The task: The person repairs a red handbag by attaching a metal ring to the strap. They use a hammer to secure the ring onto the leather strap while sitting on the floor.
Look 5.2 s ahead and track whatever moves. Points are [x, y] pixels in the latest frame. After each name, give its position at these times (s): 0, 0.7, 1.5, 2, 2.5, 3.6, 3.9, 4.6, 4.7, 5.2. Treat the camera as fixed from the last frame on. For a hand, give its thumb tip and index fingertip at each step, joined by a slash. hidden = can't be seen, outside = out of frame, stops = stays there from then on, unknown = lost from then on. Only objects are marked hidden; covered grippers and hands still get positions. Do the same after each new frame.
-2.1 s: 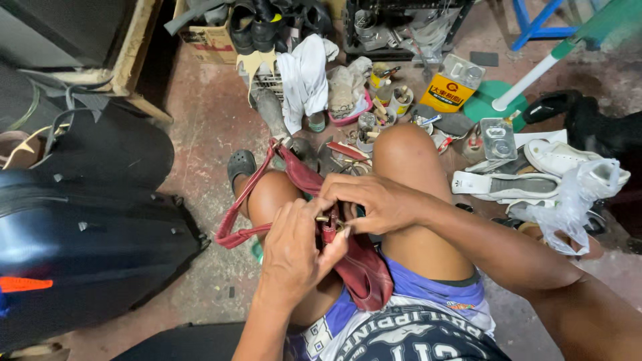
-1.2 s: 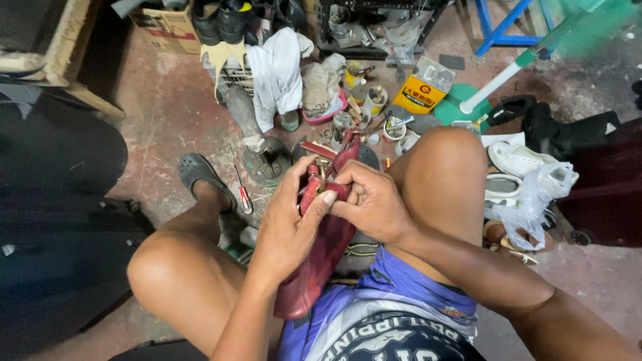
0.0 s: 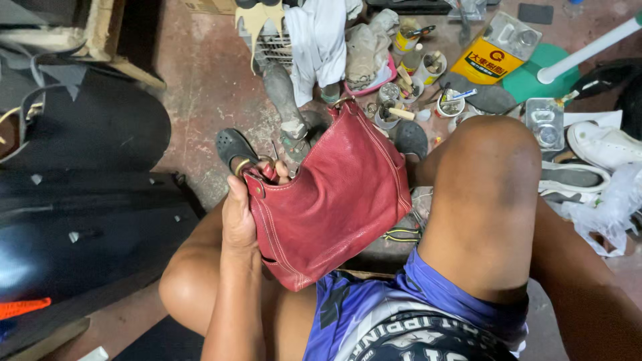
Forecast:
red leather handbag: [329, 196] [305, 137] [272, 214] [263, 190] [267, 159] [282, 232] [298, 220] [314, 195] [310, 190] [317, 153]
T-shaped metal tool with wooden handle: hidden [383, 166] [383, 166] [383, 166] [379, 163] [482, 65] [610, 67] hidden hidden hidden
left hand: [226, 179]/[264, 168] [245, 118]/[263, 116] [205, 187]/[234, 172] [225, 173]/[240, 158] [256, 160]/[245, 134] [288, 223]/[260, 201] [305, 198]/[278, 180] [319, 167]/[301, 154] [317, 156]/[298, 143] [300, 107]/[299, 115]
right hand: [462, 112]/[453, 128] [462, 111]/[462, 123] [360, 193]/[358, 194] [353, 176]/[362, 174] [353, 156]/[371, 133] [437, 148]/[454, 117] [557, 145]/[571, 138] [466, 249]/[471, 251] [462, 251]/[467, 252] [459, 248]/[462, 248]

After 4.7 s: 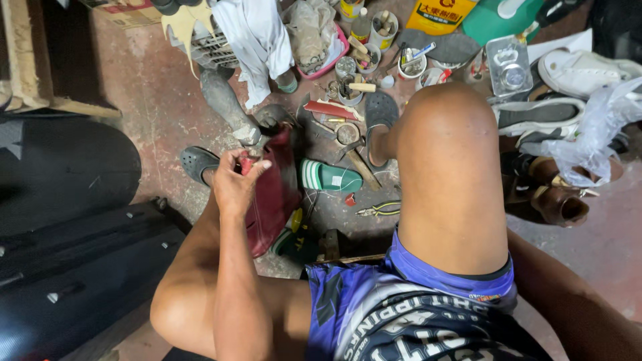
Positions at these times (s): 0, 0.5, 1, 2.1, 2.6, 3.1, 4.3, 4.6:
red leather handbag: [271, 196] [267, 155] [276, 136] [249, 211] [258, 234] [258, 220] [239, 189] [252, 174]
left hand: [268, 159]/[245, 150] [235, 112]/[238, 120] [240, 97]/[241, 109] [237, 179]/[232, 168] [232, 207]/[208, 185] [219, 166]/[225, 158] [208, 144]/[213, 134] [210, 126]/[214, 123]
right hand: [446, 215]/[451, 215] [442, 212]/[446, 211] [448, 214]/[449, 212] [260, 197]/[245, 160] [267, 199]/[258, 179] [258, 174]/[255, 179] [209, 153]/[218, 156] [213, 134]/[222, 138]

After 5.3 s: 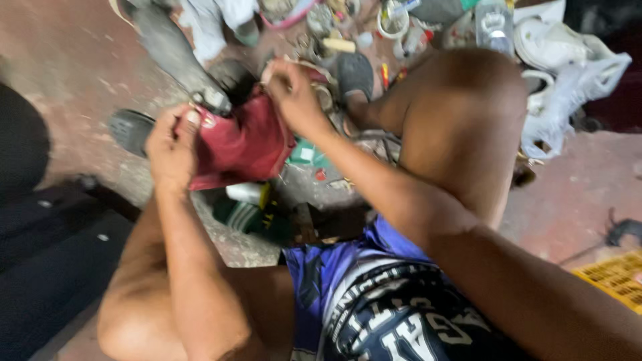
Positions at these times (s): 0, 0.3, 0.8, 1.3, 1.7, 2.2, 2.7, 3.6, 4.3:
red leather handbag: [241, 140] [231, 144] [227, 112] [229, 150] [227, 159] [227, 161] [228, 165] [225, 168] [225, 157]
claw hammer with wooden handle: [324, 144] [324, 144] [312, 97] [303, 123] [209, 158] [203, 152] [205, 156] [201, 144] [230, 119]
left hand: [196, 113]/[197, 108] [196, 117]/[194, 109] [192, 91]/[191, 83] [209, 115]/[200, 104] [213, 118]/[202, 108] [211, 118]/[199, 107] [207, 121]/[194, 111] [206, 128]/[194, 117] [186, 128]/[195, 135]
right hand: [258, 64]/[258, 50] [303, 119]/[314, 116] [307, 112]/[319, 92] [301, 117]/[300, 110] [240, 130]/[248, 111] [224, 126]/[229, 112] [231, 128]/[234, 107] [228, 124]/[227, 103] [238, 84]/[238, 71]

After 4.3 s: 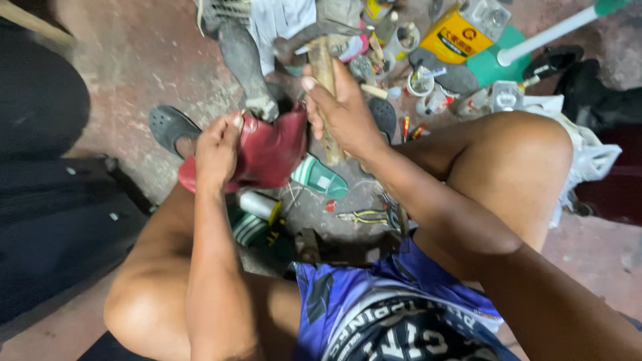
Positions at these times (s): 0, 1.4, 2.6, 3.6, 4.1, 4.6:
claw hammer with wooden handle: [323, 85] [288, 121] [286, 113] [280, 91] [284, 86] [289, 90]
left hand: [239, 117]/[242, 126] [256, 117]/[238, 112] [263, 117]/[241, 101] [267, 124]/[240, 95] [268, 124]/[243, 97] [260, 114]/[248, 104]
right hand: [306, 82]/[307, 73] [281, 132]/[283, 108] [272, 118]/[276, 96] [264, 103]/[270, 84] [268, 98]/[275, 79] [267, 87]/[276, 78]

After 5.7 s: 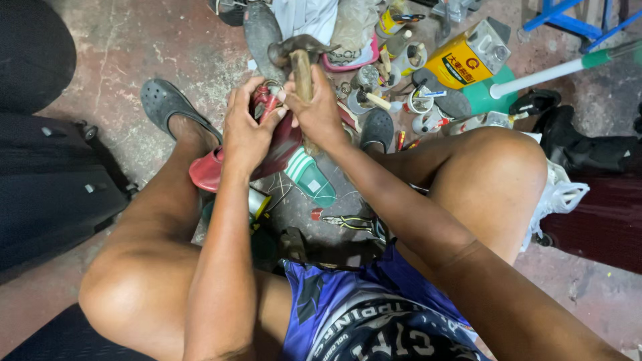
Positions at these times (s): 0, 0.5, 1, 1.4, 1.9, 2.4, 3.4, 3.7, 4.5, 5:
red leather handbag: [276, 142] [270, 137] [276, 156] [264, 199] [249, 195] [238, 204] [282, 152] [288, 150] [291, 164] [283, 171]
claw hammer with wooden handle: [303, 82] [300, 74] [301, 105] [294, 121] [300, 93] [322, 92] [308, 63] [314, 64] [315, 88] [305, 78]
left hand: [282, 111]/[259, 78] [279, 107]/[257, 82] [273, 128]/[255, 110] [246, 150]/[226, 135] [208, 150]/[189, 138] [207, 161]/[191, 147] [283, 94]/[275, 81] [288, 95]/[281, 80] [281, 101]/[277, 86] [275, 107]/[271, 96]
right hand: [279, 92]/[292, 75] [277, 81]/[288, 62] [275, 112]/[284, 88] [274, 133]/[277, 104] [280, 106]/[284, 85] [297, 99]/[303, 83] [286, 77]/[293, 53] [289, 78]/[297, 51] [299, 95]/[305, 63] [286, 100]/[294, 71]

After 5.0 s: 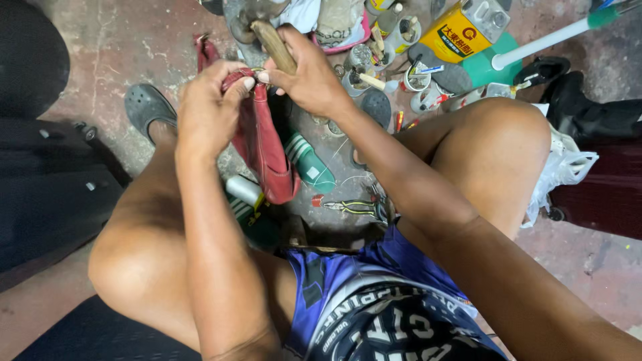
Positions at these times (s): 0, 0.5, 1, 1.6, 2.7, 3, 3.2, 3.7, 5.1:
red leather handbag: [263, 145] [319, 252] [336, 260] [335, 238] [322, 203] [323, 197] [326, 201] [312, 202] [275, 180]
claw hammer with wooden handle: [276, 50] [328, 131] [364, 173] [373, 175] [354, 158] [359, 149] [357, 151] [342, 151] [337, 125]
left hand: [247, 80]/[242, 70] [285, 194]/[271, 169] [356, 247]/[326, 215] [353, 226]/[319, 199] [344, 214]/[318, 185] [346, 212]/[309, 187] [345, 203]/[326, 169] [335, 203]/[308, 173] [279, 143]/[256, 127]
right hand: [259, 74]/[264, 44] [303, 165]/[308, 133] [347, 207]/[350, 175] [353, 202]/[346, 160] [336, 179]/[335, 153] [339, 169]/[341, 137] [339, 168]/[337, 140] [323, 168]/[319, 139] [320, 123]/[319, 113]

